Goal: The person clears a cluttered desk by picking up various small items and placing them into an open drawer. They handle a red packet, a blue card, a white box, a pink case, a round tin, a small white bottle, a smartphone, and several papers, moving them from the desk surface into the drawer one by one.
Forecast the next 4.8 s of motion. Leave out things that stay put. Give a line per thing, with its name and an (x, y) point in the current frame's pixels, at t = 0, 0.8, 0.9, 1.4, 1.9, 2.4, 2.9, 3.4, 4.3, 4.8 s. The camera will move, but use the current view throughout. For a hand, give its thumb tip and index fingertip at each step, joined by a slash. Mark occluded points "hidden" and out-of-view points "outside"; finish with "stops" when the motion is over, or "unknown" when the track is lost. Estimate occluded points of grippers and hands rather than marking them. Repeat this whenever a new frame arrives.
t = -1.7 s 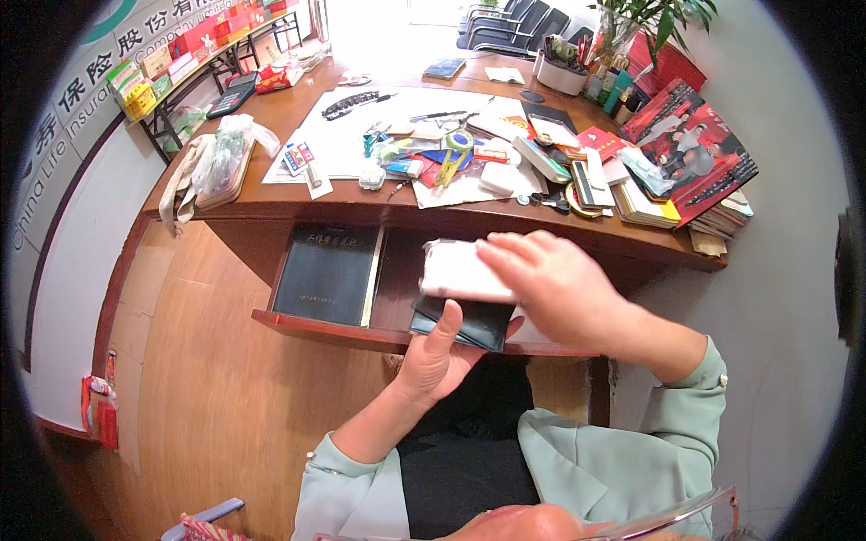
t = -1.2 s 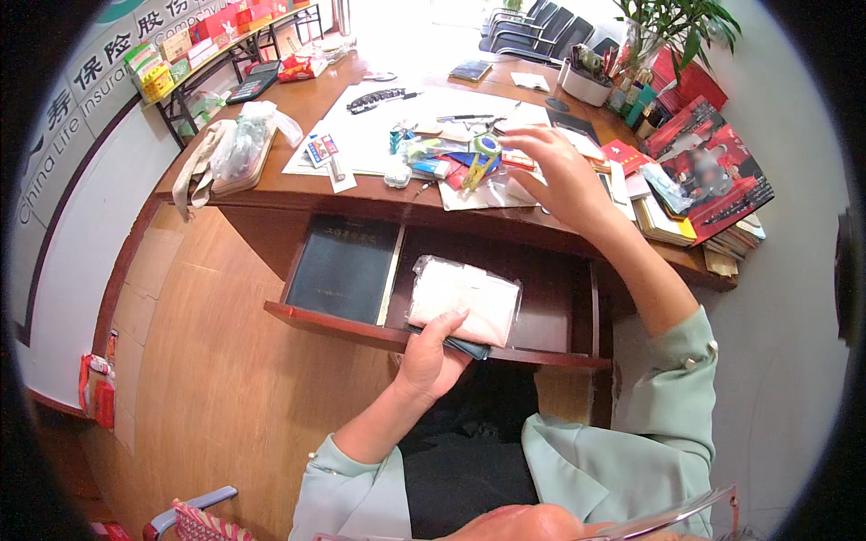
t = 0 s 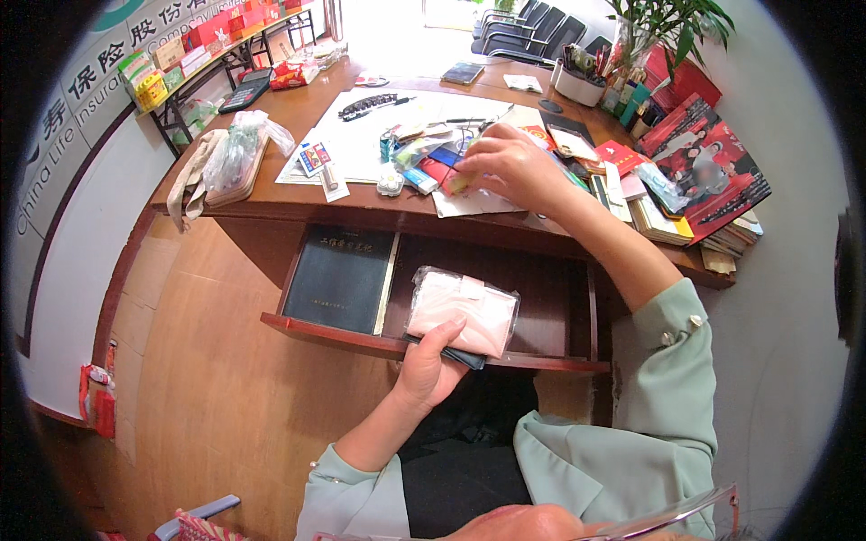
dark leather card wallet: (464, 357) (462, 359) (464, 358) (466, 357) (471, 357) (475, 315) (478, 285) hidden hidden hidden
pale pink wallet in plastic wrap: (463, 311) (462, 313) (462, 312) (463, 312) (426, 314) (475, 267) (490, 296) (487, 307) hidden hidden
red wallet in plastic wrap: (437, 169) (441, 153) (451, 142) (496, 205) (480, 307) (512, 308) (500, 308) (498, 312) (492, 305) (480, 290)
yellow and blue scissors: (461, 180) (469, 150) (469, 147) (473, 133) stops
left hand: (461, 322)/(463, 291) (459, 322)/(463, 291) (459, 322)/(463, 291) (450, 314)/(465, 289) (469, 321)/(466, 286) (509, 335)/(490, 285) (469, 319)/(470, 277) (465, 325)/(472, 297) (475, 287)/(474, 264) (390, 255)/(392, 237)
right hand: (484, 177)/(468, 163) (480, 153)/(462, 141) (491, 128)/(472, 112) (551, 161)/(531, 137) (545, 305)/(547, 264) (521, 326)/(518, 288) (509, 322)/(506, 291) (504, 327)/(503, 300) (511, 293)/(502, 269) (486, 274)/(483, 279)

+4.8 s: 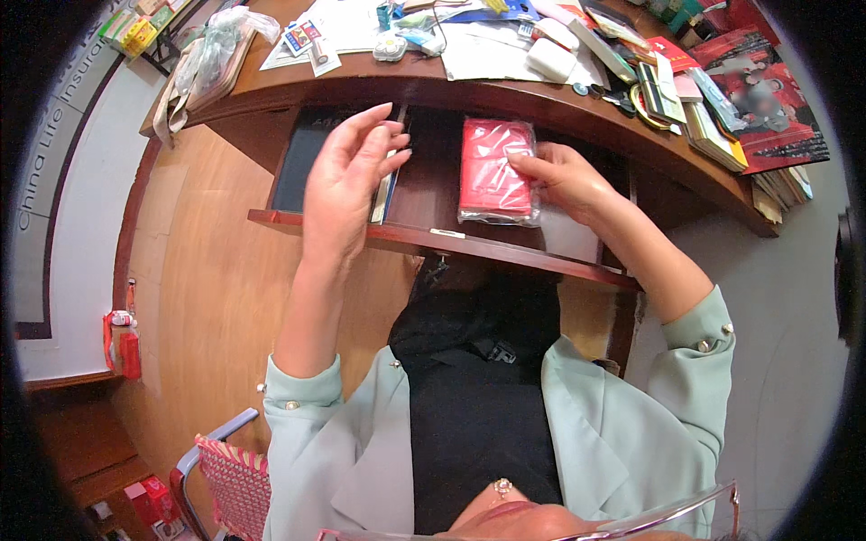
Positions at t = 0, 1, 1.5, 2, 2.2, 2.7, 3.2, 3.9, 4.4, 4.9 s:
red wallet in plastic wrap: (497, 170) (418, 188) (419, 170) (417, 174) (418, 172) hidden hidden (429, 183) stops
light blue card pack with green ring: (602, 50) (602, 50) (602, 50) (602, 50) (602, 50) (602, 50) (602, 50) (620, 22) (541, 182) (505, 188)
left hand: (382, 128)/(388, 110) (358, 175)/(372, 163) (426, 216)/(442, 202) (443, 227)/(436, 220) (445, 227)/(435, 223) (498, 138)/(511, 100) (494, 126)/(505, 89) (497, 123)/(513, 101) (528, 189)/(529, 164) (392, 168)/(405, 150)
right hand: (506, 157)/(503, 164) (444, 184)/(453, 203) (480, 170)/(450, 144) (471, 191)/(435, 153) (482, 197)/(451, 165) (539, 234)/(526, 218) (681, 122)/(684, 103) (648, 42)/(646, 43) (606, 187)/(598, 149) (530, 169)/(525, 167)

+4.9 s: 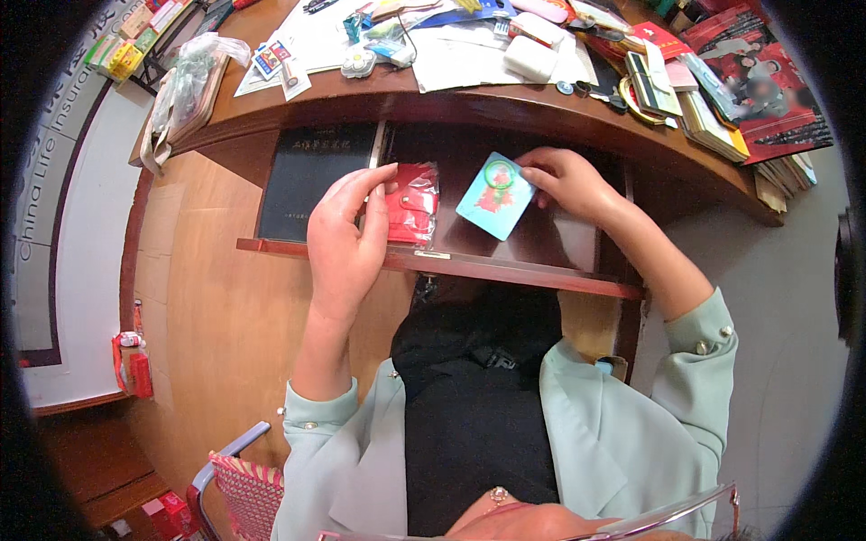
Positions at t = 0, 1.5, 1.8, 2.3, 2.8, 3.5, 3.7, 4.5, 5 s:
light blue card pack with green ring: (497, 195) (498, 203) (483, 211) (480, 211) (459, 213) hidden hidden hidden hidden
left hand: (374, 189)/(386, 168) (399, 183)/(418, 159) (396, 202)/(420, 168) (389, 212)/(418, 171) (413, 207)/(432, 166) (406, 203)/(443, 156) (444, 181)/(435, 163) (399, 233)/(428, 227) (382, 251)/(401, 244)
right hand: (522, 174)/(517, 171) (503, 166)/(500, 169) (492, 180)/(486, 176) (493, 184)/(487, 180) (465, 183)/(460, 184) (443, 216)/(431, 210) (441, 223)/(427, 216) (466, 208)/(444, 188) (467, 186)/(440, 146)

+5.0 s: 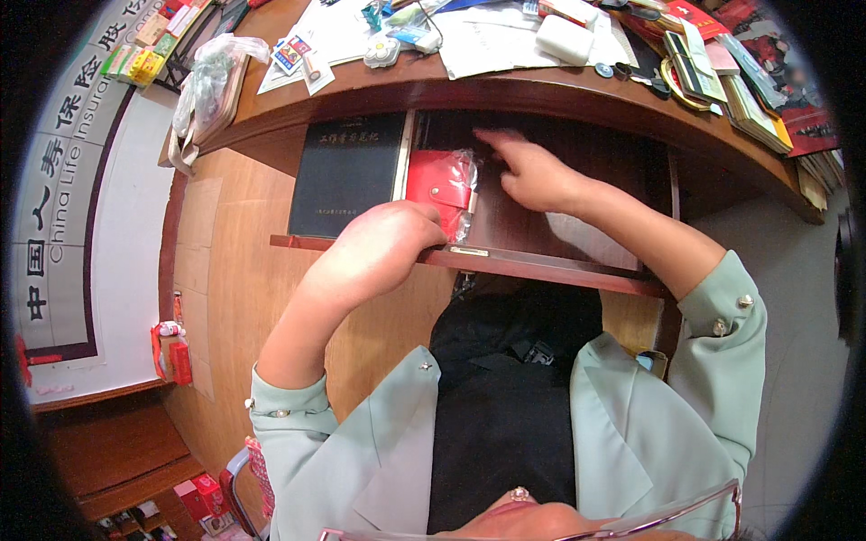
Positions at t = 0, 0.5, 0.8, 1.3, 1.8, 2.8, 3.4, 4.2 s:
bundle of white cards with black stripe: (693, 66) (693, 66) (693, 66) (693, 66) (683, 64) (611, 197) (585, 219) (493, 213)
left hand: (419, 245)/(438, 237) (426, 221)/(446, 205) (481, 238)/(506, 209) (544, 242)/(544, 225) (543, 241)/(542, 229) (565, 210)/(577, 185) (471, 185)/(480, 170) (437, 192)/(442, 179)
right hand: (507, 175)/(476, 134) (545, 212)/(510, 182) (567, 269)/(547, 248) (723, 109)/(745, 75) (680, 71)/(714, 26) (628, 226)/(636, 167) (602, 225)/(603, 213) (516, 215)/(516, 197)

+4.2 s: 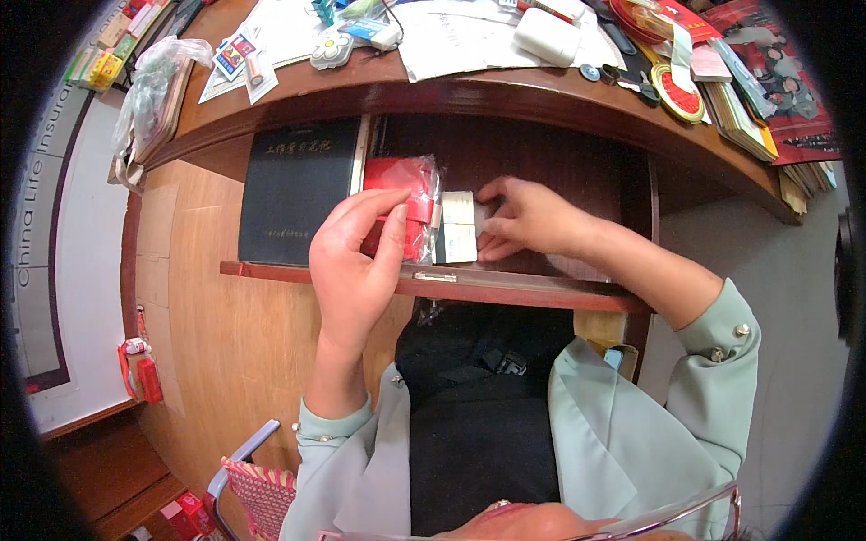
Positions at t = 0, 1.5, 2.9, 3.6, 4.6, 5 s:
pink rounded case: outside outside outside (483, 206) (452, 218) (459, 221)
left hand: (394, 211)/(400, 194) (418, 214)/(416, 202) (471, 233)/(455, 222) (458, 207)/(499, 159) (441, 221)/(470, 175) (462, 227)/(479, 174)
right hand: (480, 226)/(480, 204) (566, 42)/(553, 23) outside (533, 258)/(510, 159) outside (676, 162)/(680, 152)

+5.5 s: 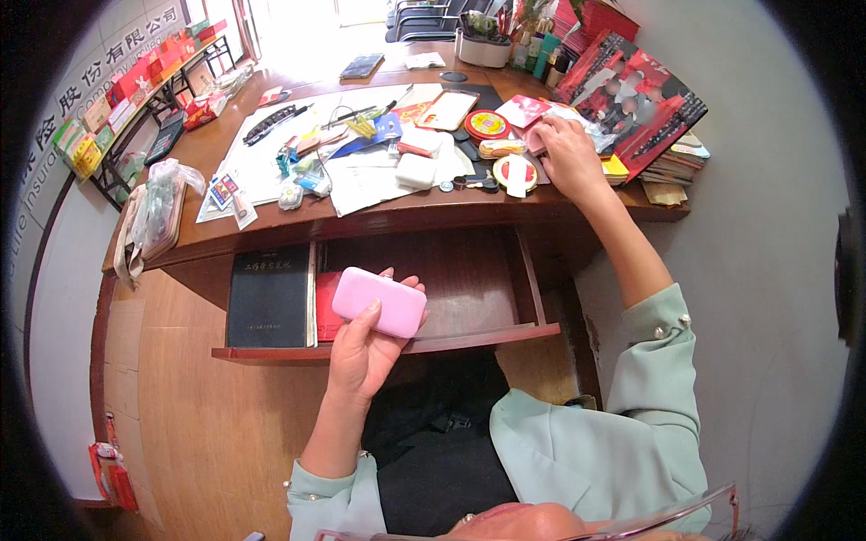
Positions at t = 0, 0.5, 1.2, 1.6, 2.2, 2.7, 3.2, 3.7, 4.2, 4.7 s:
pink rounded case: (379, 302) (378, 305) (332, 321) (370, 330) (392, 334) (392, 325) stops
flat dusty pink box: (539, 139) (552, 107) (439, 282) (415, 300) (457, 286) (584, 200) (580, 158) (576, 148) stops
left hand: (378, 304)/(387, 274) (377, 304)/(387, 274) (316, 299)/(348, 283) (355, 312)/(374, 293) (384, 325)/(401, 301) (386, 314)/(403, 291) stops
right hand: (548, 146)/(540, 132) (575, 118)/(572, 105) (475, 289)/(455, 269) (470, 304)/(437, 289) (485, 303)/(474, 291) (605, 210)/(593, 211) (602, 163)/(593, 166) (579, 178)/(573, 168) (489, 125)/(497, 113) (479, 113)/(497, 105)

